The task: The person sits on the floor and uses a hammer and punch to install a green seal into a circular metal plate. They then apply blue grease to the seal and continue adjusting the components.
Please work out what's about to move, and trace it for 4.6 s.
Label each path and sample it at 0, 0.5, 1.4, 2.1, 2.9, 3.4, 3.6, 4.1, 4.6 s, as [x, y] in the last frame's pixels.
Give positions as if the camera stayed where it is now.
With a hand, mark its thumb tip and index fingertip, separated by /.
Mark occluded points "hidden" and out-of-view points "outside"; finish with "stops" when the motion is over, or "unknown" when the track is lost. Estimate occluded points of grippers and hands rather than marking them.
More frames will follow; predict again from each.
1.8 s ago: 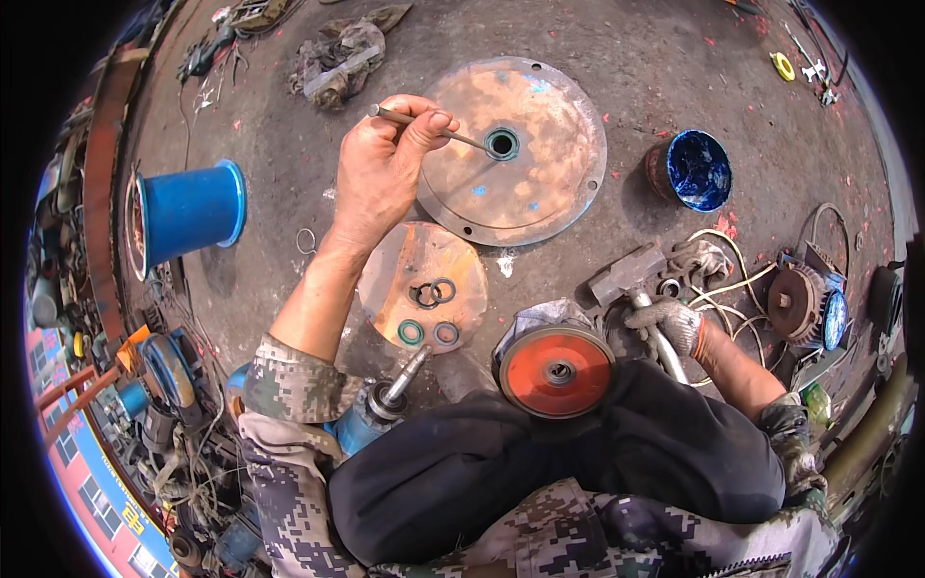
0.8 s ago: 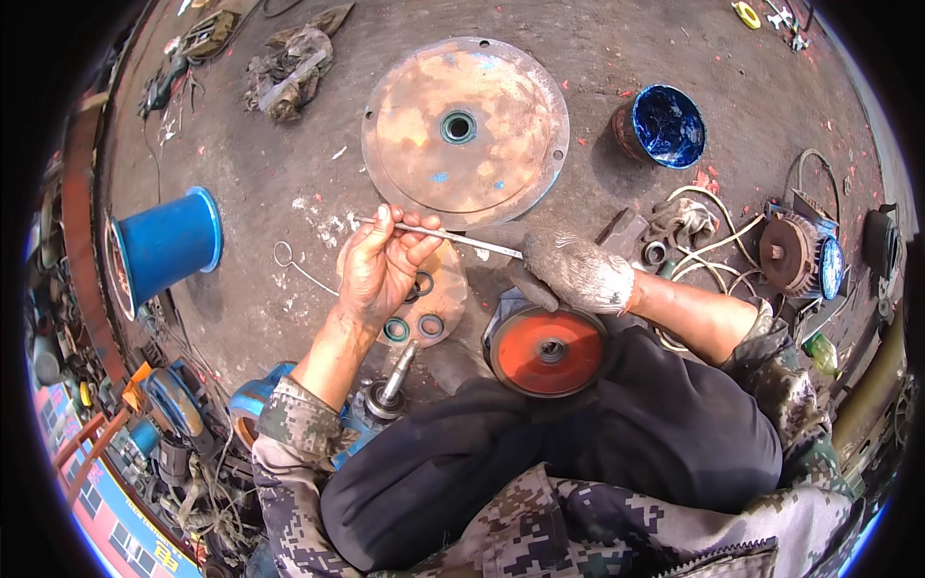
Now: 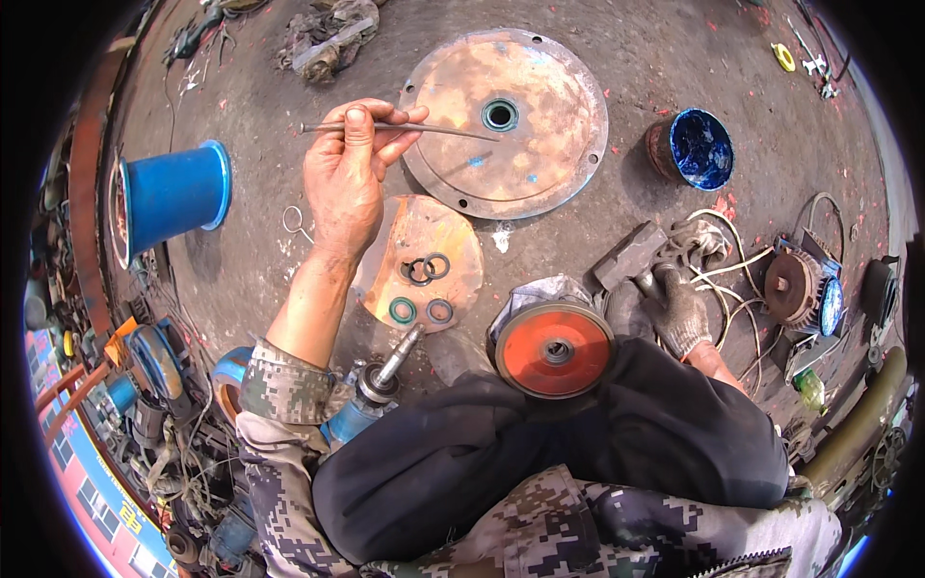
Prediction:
thin steel punch rod: [405, 127] [485, 155] [429, 88] [456, 73] [471, 63] [487, 69] [484, 70] [478, 82] [486, 91]
heavy steel hammer: [642, 275] [641, 275] [637, 255] [722, 5] outside [491, 17] [485, 17] [469, 18] [501, 11]
left hand: [354, 109]/[388, 109] [497, 159]/[486, 152] [430, 59]/[444, 61] [475, 55]/[477, 57] [496, 68]/[491, 62] [491, 71]/[494, 66] [484, 77]/[491, 72] [478, 76]/[486, 69] [487, 76]/[495, 70]
right hand: [648, 298]/[660, 274] [643, 302]/[636, 287] [623, 280]/[624, 248] [678, 61]/[680, 20] [547, 56]/outside [547, 37]/outside [538, 22]/outside [532, 22]/outside [538, 47]/[504, 1]

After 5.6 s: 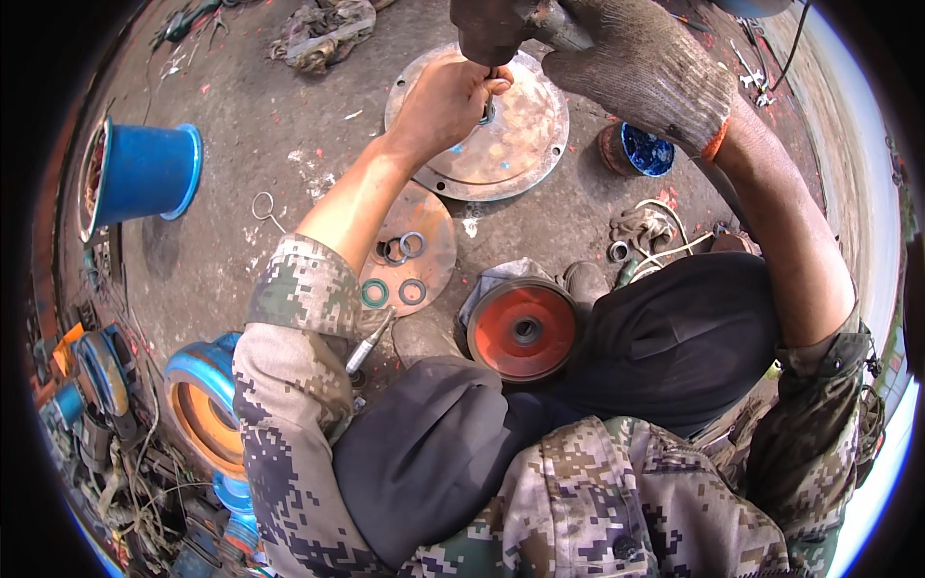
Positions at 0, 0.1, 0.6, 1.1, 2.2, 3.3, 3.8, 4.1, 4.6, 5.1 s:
thin steel punch rod: [490, 87] [494, 88] [476, 79] [475, 79] [478, 80] [477, 79] [467, 80] [479, 72] [487, 65] [485, 80]
heavy steel hammer: [535, 23] [539, 19] [539, 18] [536, 14] [523, 6] [523, 12] [523, 12] [510, 16] [524, 6] [531, 9]
left hand: [500, 83]/[503, 81] [504, 83]/[506, 82] [484, 61]/[484, 63] [487, 65]/[485, 64] [486, 67]/[486, 67] [487, 62]/[486, 62] [475, 70]/[478, 66] [480, 73]/[486, 73] [491, 69]/[492, 66] [496, 72]/[495, 69]
right hand: [575, 50]/[546, 9] [583, 43]/[557, 5] [589, 41]/[562, 12] [585, 36]/[567, 9] [575, 24]/[562, 5] [574, 22]/[554, 2] [580, 24]/[557, 2] [553, 32]/[540, 12] [569, 23]/outside [576, 20]/[561, 4]

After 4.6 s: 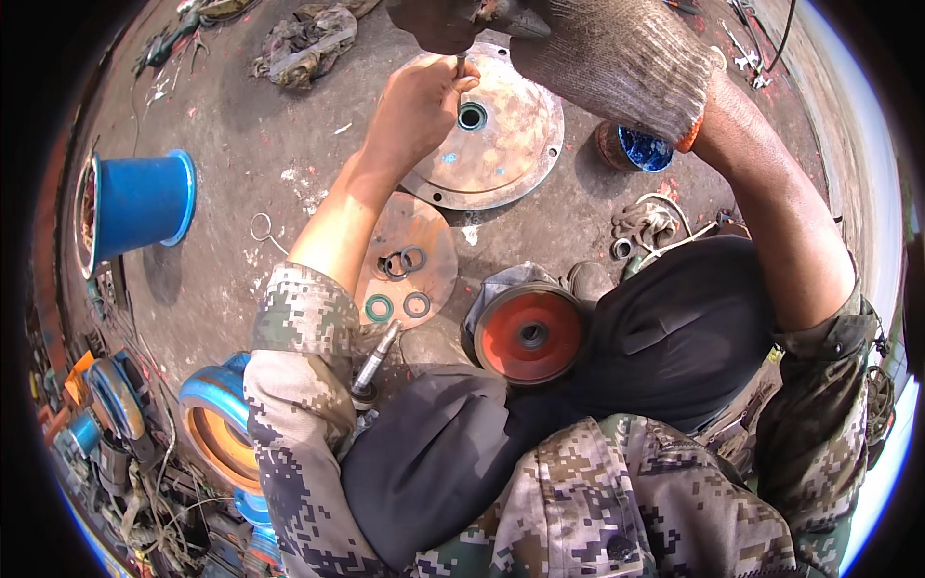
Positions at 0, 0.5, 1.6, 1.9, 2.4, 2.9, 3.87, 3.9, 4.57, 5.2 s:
thin steel punch rod: [460, 75] [459, 92] [438, 87] [443, 90] [445, 95] [452, 90] [453, 90] [453, 90] [467, 89] [451, 89]
heavy steel hammer: [487, 17] [495, 19] [504, 18] [496, 24] [486, 35] [482, 38] [484, 29] [481, 27] [489, 36] [483, 24]
left hand: [465, 79]/[466, 76] [469, 84]/[469, 80] [445, 75]/[445, 72] [458, 83]/[456, 80] [453, 88]/[453, 82] [454, 95]/[456, 92] [451, 74]/[459, 69] [454, 76]/[460, 72] [480, 91]/[472, 87] [450, 75]/[451, 74]
right hand: [537, 31]/[511, 6] [543, 26]/[527, 9] [554, 28]/[523, 8] [552, 36]/[517, 8] [547, 47]/[521, 26] [537, 44]/[518, 33] [532, 37]/[522, 17] [537, 37]/[526, 18] [556, 48]/[549, 45] [539, 32]/[540, 21]

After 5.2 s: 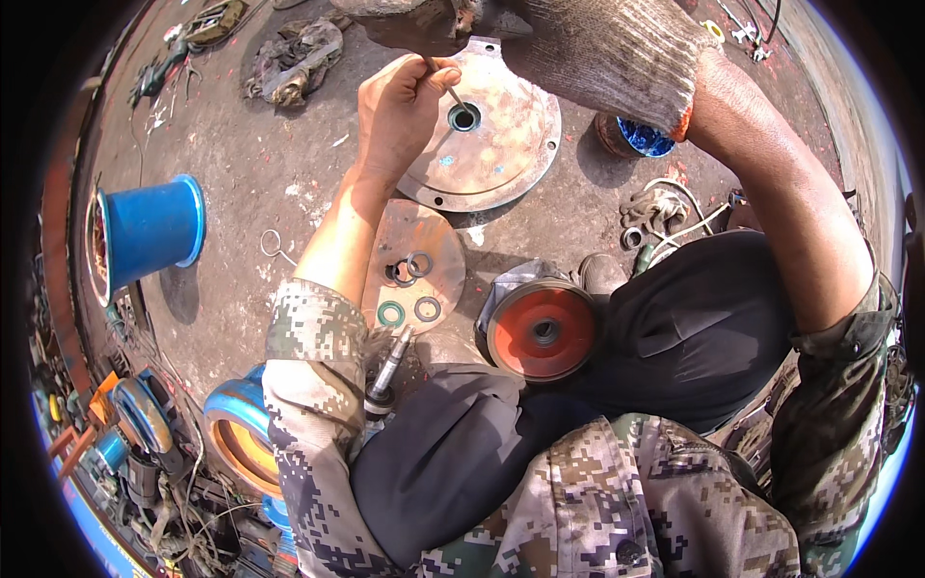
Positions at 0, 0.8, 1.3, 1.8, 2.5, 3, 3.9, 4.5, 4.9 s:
thin steel punch rod: [449, 88] [455, 87] [452, 89] [448, 91] [449, 94] [461, 83] [463, 83] [465, 96] [480, 96]
heavy steel hammer: [462, 22] [464, 37] [446, 44] [489, 22] [450, 36] [497, 15] [476, 28] [495, 21] [480, 41]
left hand: [446, 74]/[448, 72] [460, 93]/[465, 85] [459, 85]/[468, 75] [457, 85]/[457, 82] [457, 94]/[459, 88] [473, 78]/[468, 74] [477, 85]/[475, 79] [475, 94]/[476, 91] [491, 92]/[495, 86]
right hand: [522, 24]/[524, 12] [532, 39]/[526, 36] [520, 51]/[489, 29] [548, 29]/[520, 25] [521, 51]/[506, 36] [559, 21]/[526, 6] [544, 33]/[516, 20] [553, 11]/[534, 14] [553, 54]/[546, 47]

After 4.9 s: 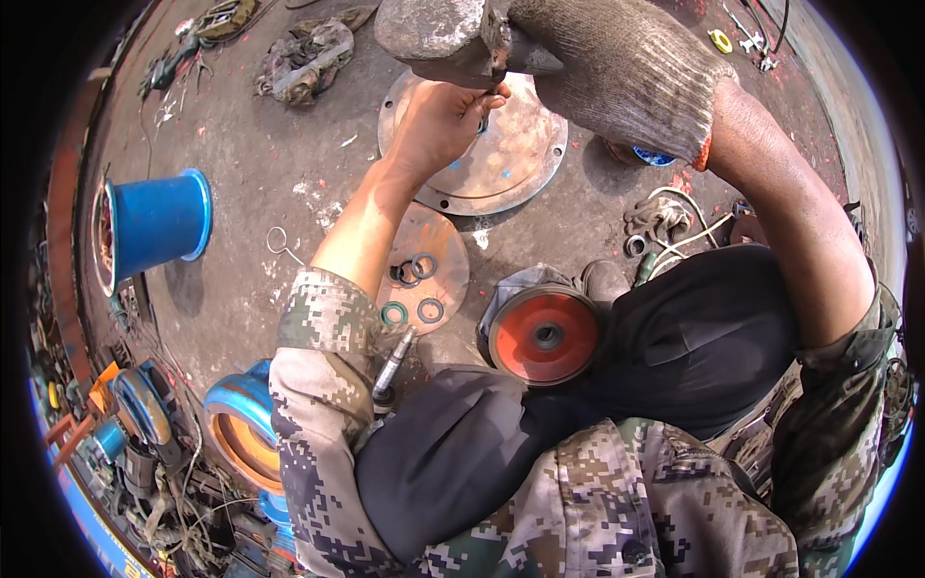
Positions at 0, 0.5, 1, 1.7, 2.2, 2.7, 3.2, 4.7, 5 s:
thin steel punch rod: [487, 98] [469, 102] [439, 90] [454, 90] [452, 93] [453, 92] [451, 97] [473, 89] [473, 93]
heavy steel hammer: [488, 43] [484, 43] [502, 32] [472, 33] [497, 32] [471, 32] [463, 40] [497, 31] [510, 31]
left hand: [499, 94]/[502, 89] [471, 104]/[481, 96] [440, 93]/[447, 85] [452, 90]/[459, 85] [457, 90]/[459, 86] [465, 102]/[462, 94] [459, 101]/[456, 93] [483, 88]/[481, 84] [480, 94]/[480, 90]
right hand: [561, 58]/[554, 52] [547, 60]/[531, 49] [573, 57]/[541, 24] [523, 36]/[513, 28] [547, 38]/[530, 30] [532, 61]/[525, 44] [521, 65]/[524, 56] [554, 45]/[526, 28] [576, 55]/[557, 40]

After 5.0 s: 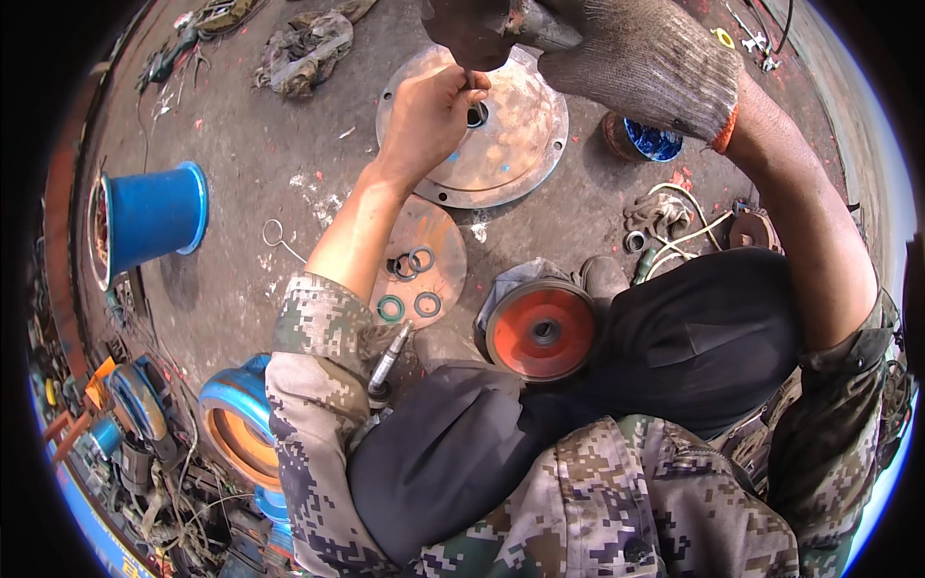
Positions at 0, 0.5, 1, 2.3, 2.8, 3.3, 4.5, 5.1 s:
thin steel punch rod: [473, 90] [472, 103] [449, 103] [430, 181] stops
heavy steel hammer: [512, 26] [487, 32] [517, 37] [603, 238] [609, 227] [613, 219] stops
green ring seal: [390, 308] [390, 308] [390, 308] [390, 308] [395, 300] [395, 304] [493, 240] [635, 195]
left hand: [480, 90]/[480, 86] [476, 96]/[481, 92] [452, 103]/[459, 95] [385, 189]/[396, 204] [400, 299]/[396, 290] [384, 311]/[376, 312] [427, 260]/[440, 263] [542, 196]/[547, 200]
right hand: [578, 49]/[558, 35] [542, 51]/[524, 40] [554, 80]/[536, 49] [591, 245]/[602, 238] [572, 254]/[574, 246] [566, 250]/[568, 244] [548, 237]/[528, 240] [596, 216]/[573, 228]

